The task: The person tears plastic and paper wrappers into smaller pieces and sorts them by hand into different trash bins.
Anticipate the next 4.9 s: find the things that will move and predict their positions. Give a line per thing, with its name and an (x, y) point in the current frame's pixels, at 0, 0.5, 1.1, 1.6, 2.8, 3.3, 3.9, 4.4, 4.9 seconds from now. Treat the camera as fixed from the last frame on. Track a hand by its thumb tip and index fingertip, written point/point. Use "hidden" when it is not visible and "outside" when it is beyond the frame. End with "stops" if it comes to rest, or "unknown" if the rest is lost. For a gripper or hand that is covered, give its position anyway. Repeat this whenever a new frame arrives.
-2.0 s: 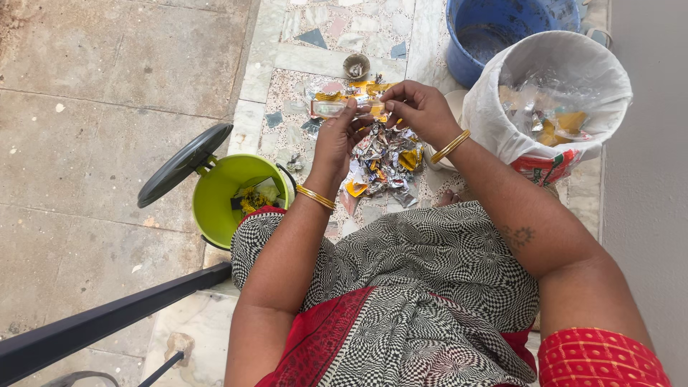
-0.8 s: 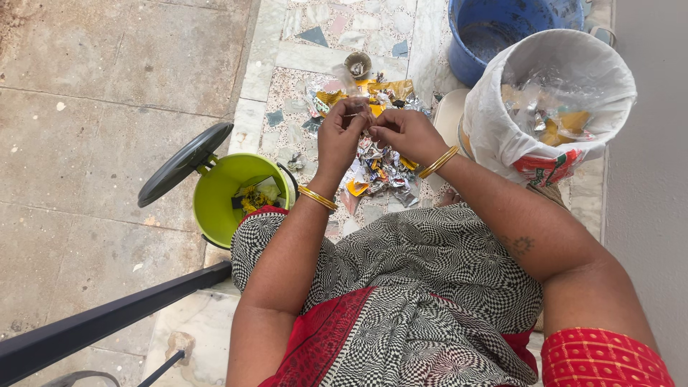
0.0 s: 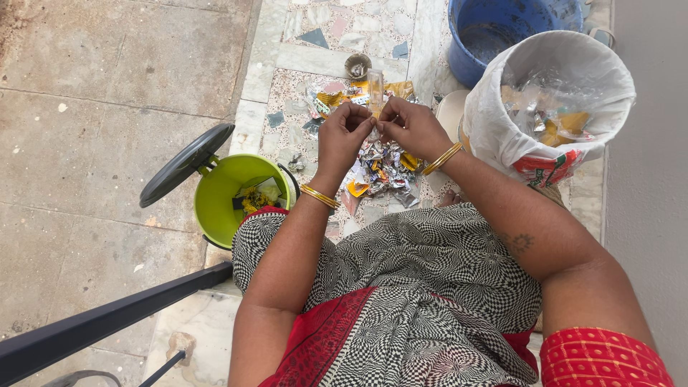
clear plastic wrapper: (375, 97) (366, 94) (373, 114) (378, 113) (382, 111) (388, 114) (377, 114) stops
left hand: (373, 120)/(367, 116) (365, 115)/(364, 118) (380, 128)/(364, 111) (374, 122)/(372, 115) (370, 138)/(381, 87) (381, 128)/(384, 122) (374, 125)/(372, 106) (373, 124)/(373, 118) (381, 128)/(374, 116)
right hand: (382, 126)/(385, 125) (373, 129)/(369, 101) (380, 120)/(389, 108) (385, 105)/(383, 106) (385, 112)/(380, 118) (388, 112)/(394, 99) (390, 113)/(386, 100) (381, 126)/(381, 113) (388, 109)/(388, 105)

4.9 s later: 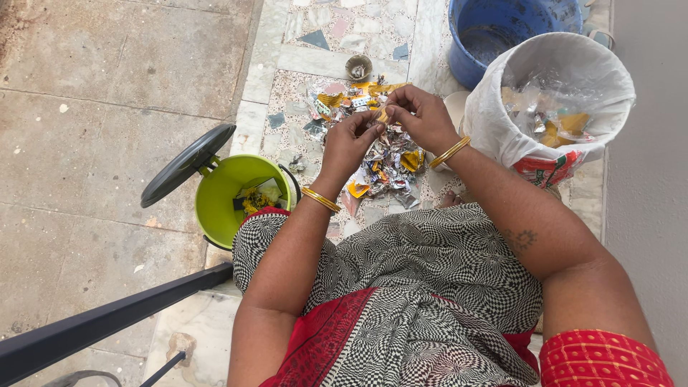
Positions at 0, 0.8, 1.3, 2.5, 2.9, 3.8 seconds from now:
clear plastic wrapper: (382, 114) (440, 71) (572, 51) hidden hidden hidden
left hand: (382, 128)/(375, 116) (370, 118)/(360, 100) (343, 109)/(334, 93) (343, 102)/(332, 86) (335, 102)/(324, 86) (348, 100)/(340, 83)
right hand: (389, 109)/(389, 105) (453, 70)/(454, 56) (579, 55)/(598, 49) (400, 98)/(404, 79) (380, 129)/(380, 118) (371, 169)/(369, 166)

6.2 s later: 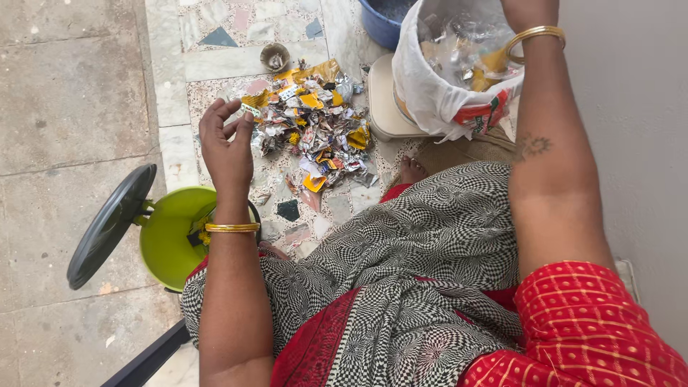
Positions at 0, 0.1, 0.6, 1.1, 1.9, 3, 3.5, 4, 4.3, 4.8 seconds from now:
yellow mailer bag piece with barcode label: (358, 138) (358, 138) (358, 138) (358, 138) (358, 138) (358, 138) (358, 138) (345, 121) (336, 110) (321, 91)
left hand: (249, 115)/(238, 104) (249, 112)/(239, 102) (271, 84)/(291, 76) (211, 95)/(227, 80) (240, 100)/(251, 96) (254, 107)/(249, 102) (260, 111)/(252, 110) (251, 107)/(242, 103) (249, 105)/(239, 100) (260, 102)/(251, 98)

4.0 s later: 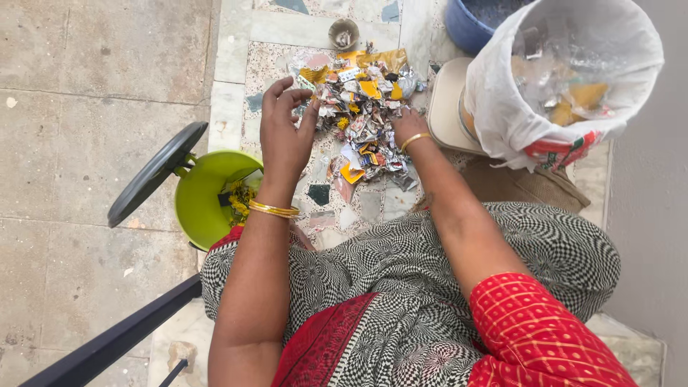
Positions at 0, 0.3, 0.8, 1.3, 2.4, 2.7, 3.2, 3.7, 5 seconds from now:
yellow mailer bag piece with barcode label: (397, 125) (392, 114) (383, 93) (354, 94) (354, 117) (358, 112) (349, 95) (347, 97) (344, 113)
left hand: (317, 103)/(308, 95) (314, 100)/(305, 92) (326, 99)/(317, 91) (364, 143)/(343, 96) (334, 117)/(316, 99) (318, 120)/(303, 90) (323, 124)/(309, 94) (315, 121)/(300, 90) (307, 115)/(290, 92)
right hand: (400, 129)/(397, 127) (406, 140)/(405, 138) (385, 96)/(384, 81) (374, 103)/(367, 70) (372, 94)/(368, 92) (386, 102)/(387, 74) (401, 89)/(402, 81) (408, 78)/(411, 70) (392, 88)/(393, 61)

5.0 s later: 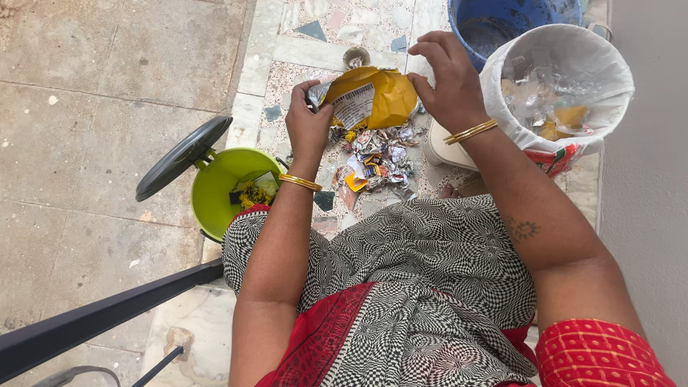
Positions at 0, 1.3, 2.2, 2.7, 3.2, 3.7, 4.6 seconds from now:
yellow mailer bag piece with barcode label: (368, 98) (369, 95) (373, 95) (373, 95) (373, 95) (374, 95) (381, 61)
left hand: (329, 107)/(316, 85) (330, 104)/(317, 80) (334, 102)/(320, 79) (334, 104)/(321, 79) (336, 101)/(322, 81) (336, 102)/(322, 81) (345, 94)/(341, 93)
right hand: (411, 78)/(413, 52) (415, 88)/(409, 85) (418, 80)/(419, 85) (421, 79)/(420, 84) (420, 79)/(419, 82) (419, 79)/(418, 82) (420, 74)/(419, 68)

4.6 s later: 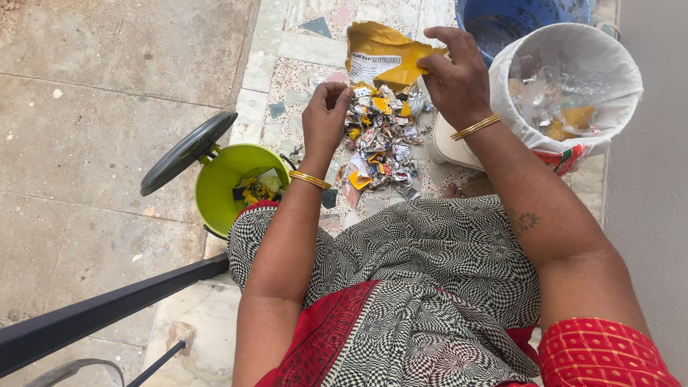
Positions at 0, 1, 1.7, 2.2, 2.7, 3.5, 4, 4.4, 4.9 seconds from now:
yellow mailer bag piece with barcode label: (387, 58) (376, 63) (383, 90) (378, 90) (370, 90) (384, 110) (381, 97) (375, 105) (372, 102)
left hand: (350, 91)/(345, 90) (342, 93)/(345, 91) (342, 84)/(343, 99) (375, 105)/(373, 95) (368, 107)/(367, 101) (370, 102)/(368, 90) (395, 120)/(384, 105) (381, 108)/(378, 100) (376, 106)/(375, 90)
right hand: (426, 72)/(425, 66) (422, 79)/(419, 75) (403, 90)/(400, 85) (398, 100)/(391, 92) (380, 103)/(379, 92) (395, 88)/(394, 86) (399, 73)/(394, 78) (386, 95)/(384, 90) (384, 98)/(383, 97)

